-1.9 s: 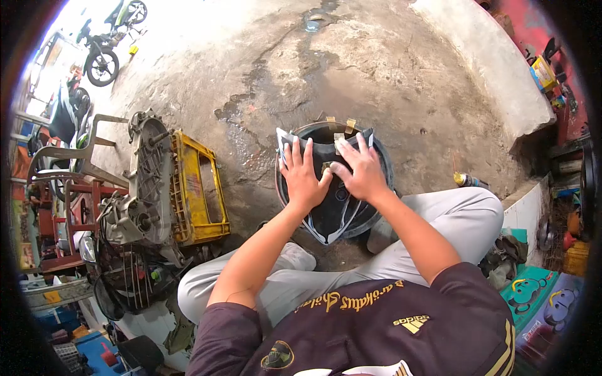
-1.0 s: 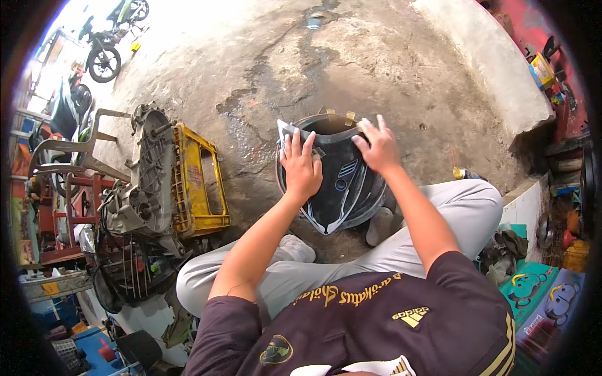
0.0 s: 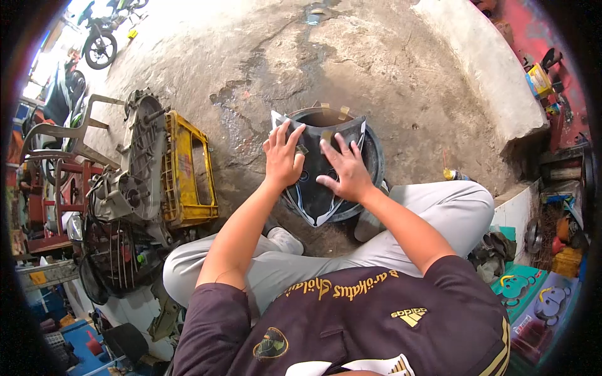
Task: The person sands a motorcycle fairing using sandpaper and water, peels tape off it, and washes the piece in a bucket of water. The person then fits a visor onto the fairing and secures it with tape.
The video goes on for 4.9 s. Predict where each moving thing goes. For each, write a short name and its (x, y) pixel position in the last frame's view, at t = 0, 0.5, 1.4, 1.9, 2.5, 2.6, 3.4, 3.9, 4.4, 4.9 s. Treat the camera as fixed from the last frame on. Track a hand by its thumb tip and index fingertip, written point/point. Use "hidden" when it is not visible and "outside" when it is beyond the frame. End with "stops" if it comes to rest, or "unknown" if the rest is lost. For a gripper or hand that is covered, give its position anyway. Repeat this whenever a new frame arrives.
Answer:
small sandpaper piece: (326, 136) (318, 167) (312, 164) (318, 154) (317, 144) (311, 167) (300, 142) (289, 146) hidden hidden
small sandpaper piece: (302, 149) (303, 156) (303, 171) (306, 158) (293, 150) (290, 152) (288, 155) (287, 157) hidden hidden
left hand: (300, 155)/(302, 127) (299, 160)/(300, 131) (302, 172)/(297, 142) (303, 162)/(293, 138) (291, 156)/(275, 137) (287, 155)/(275, 135) (285, 159)/(276, 136) stops
right hand: (320, 181)/(323, 145) (326, 211)/(321, 182) (321, 201)/(316, 170) (318, 196)/(323, 162) (319, 183)/(323, 149) (315, 205)/(312, 172) (299, 172)/(299, 141) (293, 172)/(291, 140) (289, 160)/(290, 132) (297, 185)/(288, 155)

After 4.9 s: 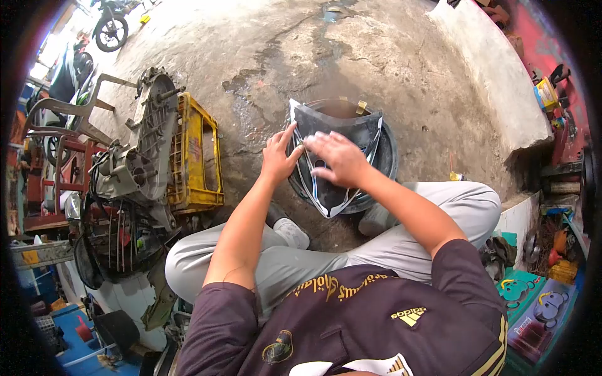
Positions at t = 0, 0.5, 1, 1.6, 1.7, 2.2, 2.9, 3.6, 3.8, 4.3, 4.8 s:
left hand: (302, 149)/(294, 124) (301, 150)/(294, 125) (302, 149)/(294, 124) (302, 149)/(293, 123) (302, 148)/(293, 123) (306, 153)/(298, 125) (304, 151)/(294, 125) (305, 150)/(275, 127) (305, 149)/(278, 125) stops
right hand: (315, 172)/(308, 141) (311, 181)/(304, 144) (321, 172)/(310, 140) (309, 146)/(318, 109) (300, 133)/(311, 96) (310, 138)/(315, 105) (315, 124)/(309, 112) (326, 143)/(306, 126) (333, 151)/(313, 132) (330, 158)/(317, 144) (366, 138)/(346, 131)

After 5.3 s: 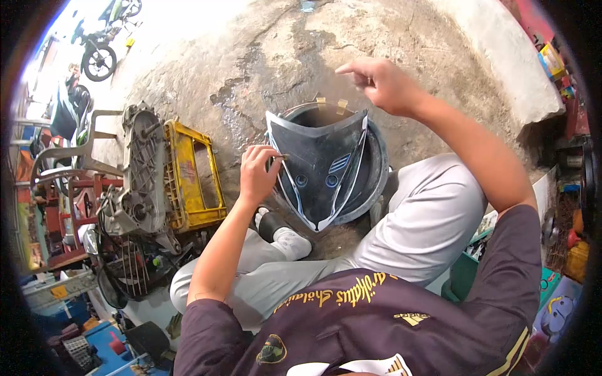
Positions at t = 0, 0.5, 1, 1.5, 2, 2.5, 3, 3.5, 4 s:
small sandpaper piece: (282, 157) (315, 99) (316, 103) (314, 98) (315, 102) hidden hidden hidden hidden
left hand: (282, 161)/(279, 156) (312, 99)/(314, 87) (311, 103)/(312, 96) (309, 104)/(311, 94) (308, 100)/(306, 75) (317, 102)/(315, 76) (311, 93)/(313, 84) (309, 99)/(312, 90) (299, 110)/(295, 90)
right hand: (364, 90)/(339, 76) (337, 102)/(331, 88) (335, 101)/(331, 89) (336, 109)/(335, 98) (328, 104)/(322, 88) (329, 83)/(327, 88) (331, 79)/(324, 83) (322, 84)/(318, 75) (311, 95)/(302, 83)

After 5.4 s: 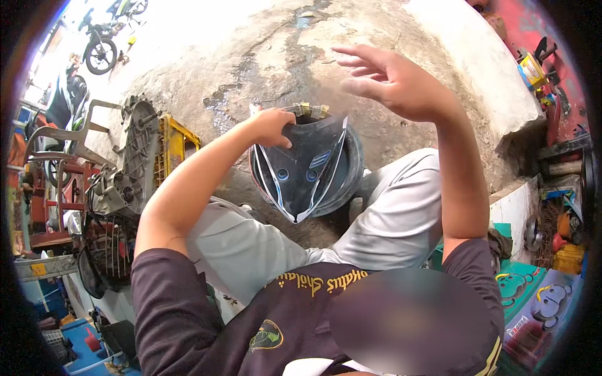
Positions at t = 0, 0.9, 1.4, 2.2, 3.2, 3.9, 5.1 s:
left hand: (287, 147)/(289, 125) (281, 147)/(288, 139) (261, 133)/(267, 115) (246, 141)/(255, 123) (253, 143)/(267, 126) (258, 148)/(271, 127) (264, 168)/(274, 144)
right hand: (346, 91)/(334, 51) (354, 94)/(354, 71) (303, 174)/(305, 175) (270, 140)/(264, 147) (316, 142)/(319, 155) (299, 174)/(307, 185) (313, 159)/(313, 166)

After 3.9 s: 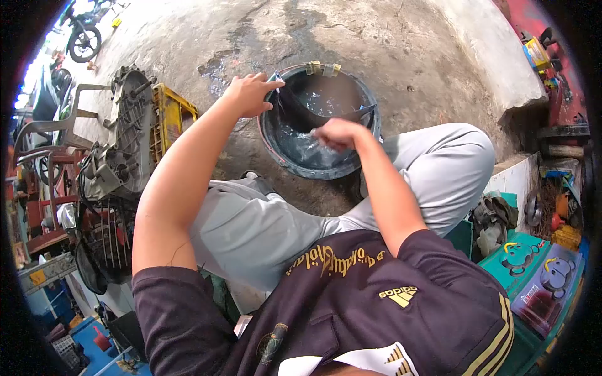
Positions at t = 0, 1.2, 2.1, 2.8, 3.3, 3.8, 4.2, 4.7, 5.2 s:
black motorcycle fairing with blue and white stripes: (315, 118) (313, 124) (316, 127) (320, 123) (323, 119) (322, 118) (328, 116) (327, 119) (325, 121)
left hand: (269, 107)/(282, 84) (275, 128)/(286, 103) (308, 157)/(305, 158) (297, 128)/(300, 129) (291, 115)/(298, 114) (288, 108)/(296, 110) (297, 118)/(300, 119) (308, 136)/(303, 135) (296, 130)/(297, 135)
right hand: (313, 134)/(322, 146) (329, 117)/(329, 125) (329, 156)/(328, 160) (329, 137)/(329, 145) (317, 89)/(307, 101) (318, 71)/(306, 87) (334, 137)/(342, 141) (329, 135)/(330, 138) (330, 139)/(329, 145)

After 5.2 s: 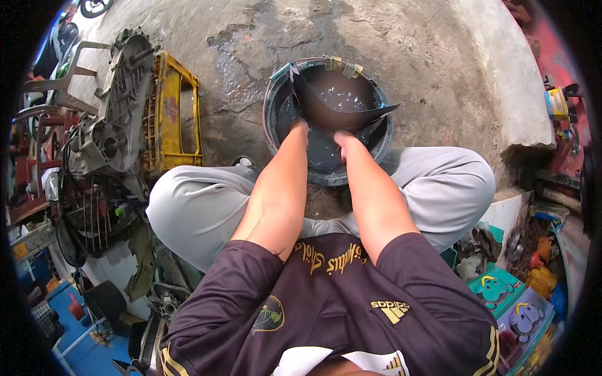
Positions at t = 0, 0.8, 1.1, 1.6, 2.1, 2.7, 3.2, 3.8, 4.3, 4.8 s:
left hand: (299, 121)/(299, 127) (296, 76)/(306, 83) (299, 58)/(310, 69) (276, 54)/(290, 69) (292, 64)/(294, 59) (286, 68)/(286, 59) (292, 72)/(291, 62) (296, 72)/(296, 61) (302, 74)/(301, 64) (302, 74)/(303, 64)
right hand: (333, 137)/(330, 143) (329, 101)/(320, 111) (339, 100)/(327, 107) (334, 76)/(320, 85) (333, 139)/(334, 139) (316, 112)/(321, 124) (312, 52)/(306, 57) (319, 153)/(323, 161) (319, 61)/(314, 75) (316, 37)/(312, 47)

